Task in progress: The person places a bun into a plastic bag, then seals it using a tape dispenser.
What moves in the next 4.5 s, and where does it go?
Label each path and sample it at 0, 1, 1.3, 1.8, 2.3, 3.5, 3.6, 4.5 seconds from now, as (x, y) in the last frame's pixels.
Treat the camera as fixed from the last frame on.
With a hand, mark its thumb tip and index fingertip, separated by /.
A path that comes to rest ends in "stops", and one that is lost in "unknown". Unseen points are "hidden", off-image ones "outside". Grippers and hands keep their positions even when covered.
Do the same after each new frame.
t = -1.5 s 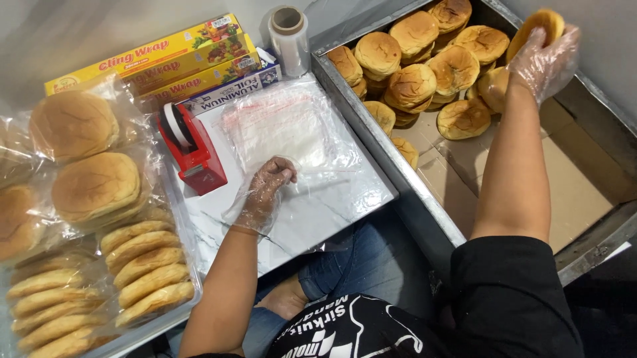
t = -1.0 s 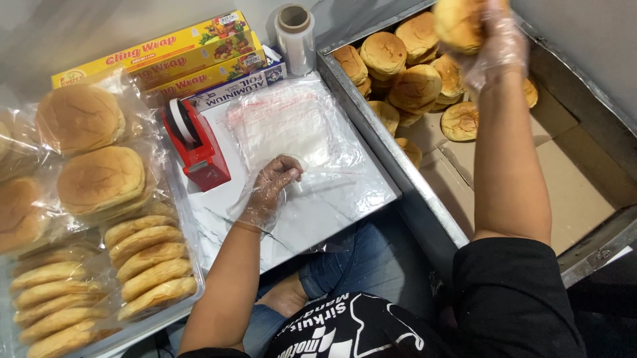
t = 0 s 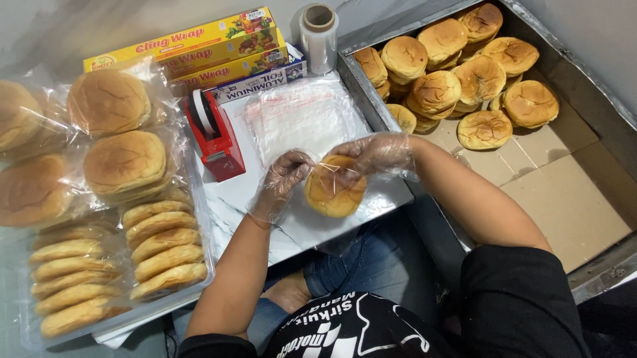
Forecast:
round golden bun: (335, 186) (315, 144) (320, 131) (315, 141) (306, 153) (278, 144) (281, 144) (315, 160)
clear plastic bag: (335, 201) (319, 165) (321, 151) (318, 155) (313, 163) (285, 132) (287, 133) (314, 158)
left hand: (311, 165)/(311, 162) (257, 148)/(279, 123) (243, 141)/(267, 122) (286, 146)/(288, 127) (295, 148)/(299, 133) (257, 143)/(264, 123) (264, 143)/(270, 123) (281, 139)/(290, 134)
right hand: (347, 177)/(323, 167) (334, 139)/(315, 112) (337, 129)/(329, 94) (337, 141)/(317, 103) (331, 158)/(320, 119) (317, 142)/(309, 129) (322, 130)/(312, 129) (327, 123)/(317, 125)

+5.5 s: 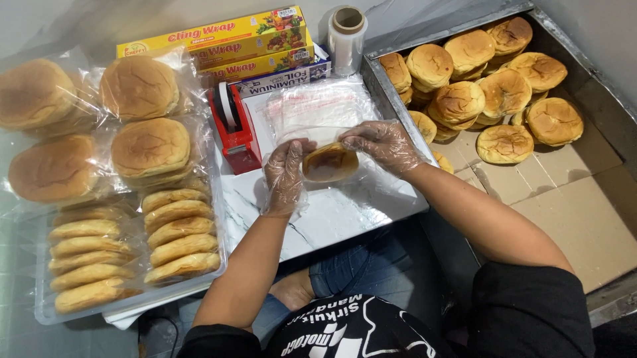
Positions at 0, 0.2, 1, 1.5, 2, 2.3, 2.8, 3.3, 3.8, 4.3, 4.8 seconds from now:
round golden bun: (330, 163) (336, 161) (320, 159) (332, 161) (330, 169) (329, 167) (316, 171) (320, 172) (340, 160) (319, 168) (315, 172)
clear plastic bag: (328, 160) (333, 160) (322, 156) (331, 159) (329, 166) (328, 163) (316, 164) (319, 166) (336, 157) (317, 162) (313, 163)
left hand: (296, 140)/(305, 136) (320, 151)/(310, 132) (292, 139)/(301, 138) (312, 140)/(314, 140) (314, 142)/(317, 145) (309, 142)/(312, 143) (289, 141)/(297, 152) (287, 143)/(309, 157) (296, 140)/(309, 139) (280, 139)/(299, 155) (271, 144)/(294, 159)
right hand: (343, 138)/(342, 133) (345, 132)/(345, 128) (346, 140)/(344, 121) (346, 135)/(344, 130) (338, 148)/(335, 142) (345, 132)/(340, 137) (341, 143)/(337, 142) (333, 147)/(335, 150) (353, 120)/(348, 136) (337, 134)/(337, 145) (339, 137)/(347, 155)

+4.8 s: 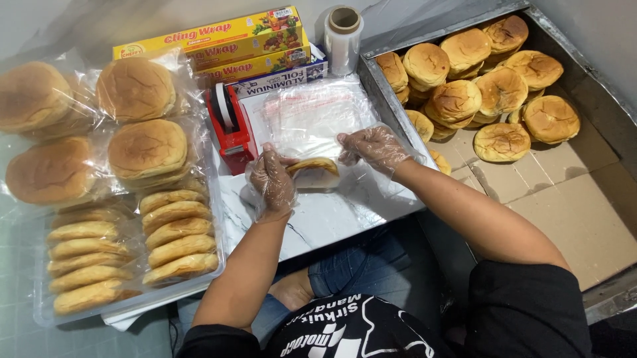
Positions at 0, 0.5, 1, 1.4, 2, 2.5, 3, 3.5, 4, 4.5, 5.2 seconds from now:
round golden bun: (313, 172) (312, 173) (311, 172) (310, 174) (312, 179) (309, 180) (305, 177) (321, 141) (318, 156) (330, 169) (335, 170)
clear plastic bag: (311, 163) (310, 166) (310, 165) (309, 169) (312, 175) (310, 179) (306, 177) (320, 141) (319, 157) (329, 166) (333, 166)
left hand: (268, 145)/(292, 159) (274, 147)/(294, 162) (274, 142)/(291, 156) (264, 143)/(279, 159) (261, 145)/(284, 157) (249, 146)/(277, 167) (250, 142)/(277, 162) (316, 156)/(296, 127) (312, 150)/(311, 133) (331, 160)/(331, 149) (336, 164)/(336, 156)
right hand: (337, 137)/(344, 155) (337, 144)/(345, 158) (338, 139)/(347, 157) (344, 146)/(351, 162) (349, 159)/(355, 176) (339, 136)/(353, 144) (324, 187)/(304, 162) (330, 144)/(332, 114) (327, 162)/(334, 162) (344, 136)/(342, 118) (346, 125)/(352, 134)

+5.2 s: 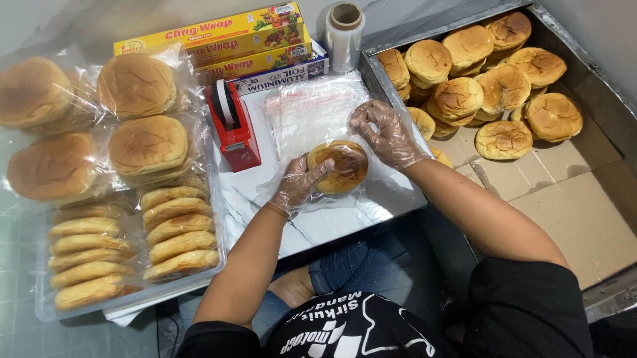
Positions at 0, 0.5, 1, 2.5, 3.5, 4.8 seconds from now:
round golden bun: (337, 166) (339, 169) (319, 153) (294, 131) (329, 157) (331, 165)
clear plastic bag: (335, 162) (337, 165) (322, 152) (298, 127) (330, 157) (331, 164)
left hand: (338, 160)/(339, 152) (341, 161)/(342, 154) (314, 141)/(316, 133) (275, 121)/(280, 121) (326, 141)/(326, 135) (321, 144)/(329, 145)
right hand: (349, 121)/(354, 129) (346, 126)/(356, 135) (341, 147)/(340, 134) (339, 146)/(329, 121) (343, 125)/(338, 124) (351, 128)/(360, 127)

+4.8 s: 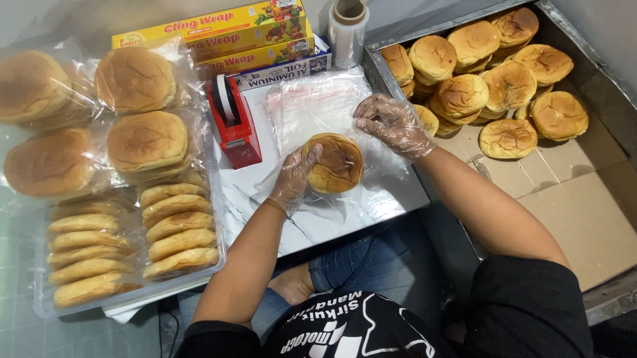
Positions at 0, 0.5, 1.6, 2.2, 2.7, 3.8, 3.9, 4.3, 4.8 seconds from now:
round golden bun: (332, 163) (328, 167) (329, 162) (331, 164) (327, 155) (331, 160) (332, 159) (333, 160) (313, 145)
clear plastic bag: (332, 162) (330, 166) (329, 161) (331, 161) (329, 154) (331, 159) (332, 158) (333, 159) (315, 142)
left hand: (323, 141)/(330, 142) (321, 140)/(333, 147) (319, 138)/(328, 146) (321, 142)/(329, 150) (320, 140)/(323, 141) (340, 156)/(331, 144) (340, 156)/(331, 143) (344, 154)/(335, 144) (313, 135)/(309, 131)
right hand: (353, 125)/(362, 125) (361, 142)/(365, 139) (362, 118)/(359, 129) (370, 126)/(367, 130) (360, 115)/(352, 113) (342, 129)/(335, 130) (341, 127)/(334, 127) (358, 108)/(337, 117) (334, 174)/(323, 137)

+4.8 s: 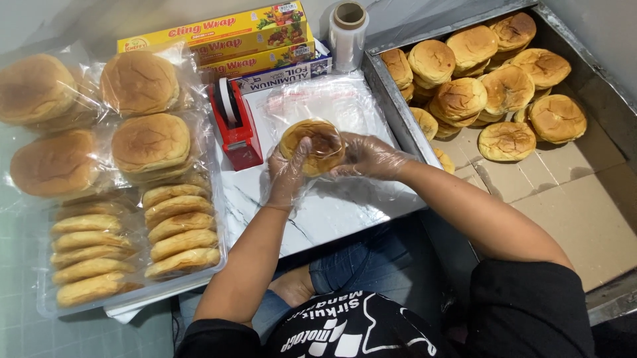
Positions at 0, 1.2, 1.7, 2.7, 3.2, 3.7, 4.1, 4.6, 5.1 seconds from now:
round golden bun: (313, 147) (321, 151) (330, 161) (317, 150) (309, 147) (334, 165) (335, 168) (318, 151) (323, 156)
clear plastic bag: (315, 144) (322, 151) (330, 161) (317, 146) (312, 144) (333, 162) (334, 165) (319, 148) (324, 158)
left hand: (313, 137)/(309, 133) (329, 150)/(324, 137) (342, 159)/(336, 148) (327, 143)/(318, 133) (316, 139)/(307, 130) (348, 166)/(343, 151) (346, 166)/(342, 153) (324, 145)/(317, 132) (316, 143)/(314, 129)
right hand: (333, 176)/(322, 139) (338, 145)/(332, 119) (338, 133)/(335, 125) (333, 176)/(332, 157) (341, 181)/(335, 164) (345, 125)/(344, 127) (354, 110)/(358, 138) (332, 173)/(325, 148) (332, 170)/(326, 154)

